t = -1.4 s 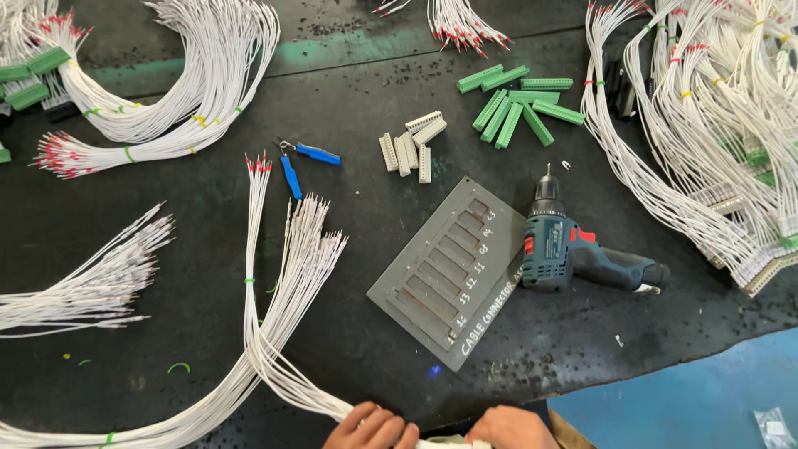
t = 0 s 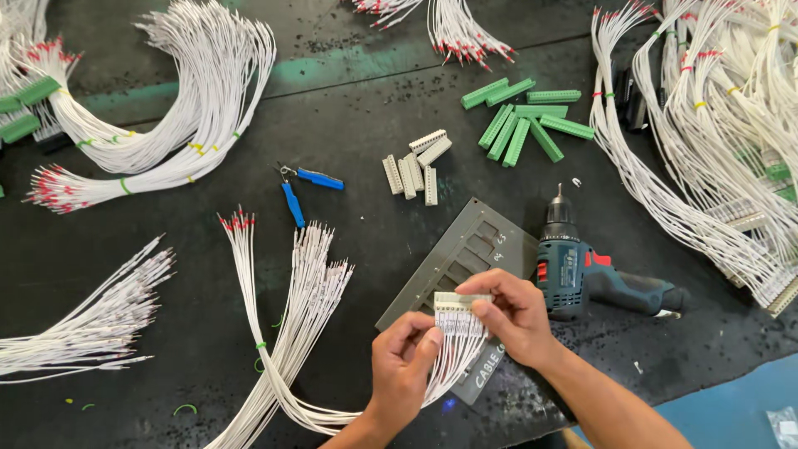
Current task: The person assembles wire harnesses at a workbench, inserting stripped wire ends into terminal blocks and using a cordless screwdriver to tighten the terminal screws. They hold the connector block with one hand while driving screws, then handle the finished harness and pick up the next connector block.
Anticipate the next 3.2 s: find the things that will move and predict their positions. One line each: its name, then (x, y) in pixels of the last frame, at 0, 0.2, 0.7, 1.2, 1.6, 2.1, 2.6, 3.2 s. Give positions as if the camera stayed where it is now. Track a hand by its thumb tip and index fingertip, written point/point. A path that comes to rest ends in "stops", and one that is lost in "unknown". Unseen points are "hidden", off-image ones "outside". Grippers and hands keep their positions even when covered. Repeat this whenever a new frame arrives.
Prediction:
left hand: (436, 331)/(440, 330) (429, 322)/(433, 328) (430, 318)/(429, 326) (432, 321)/(429, 329) (432, 321)/(428, 333) (436, 324)/(433, 330) (437, 324)/(438, 327) (440, 328)/(450, 315)
right hand: (480, 301)/(465, 289) (475, 292)/(460, 284) (473, 286)/(452, 284) (471, 289)/(450, 286) (469, 291)/(449, 289) (466, 293)/(448, 290) stops

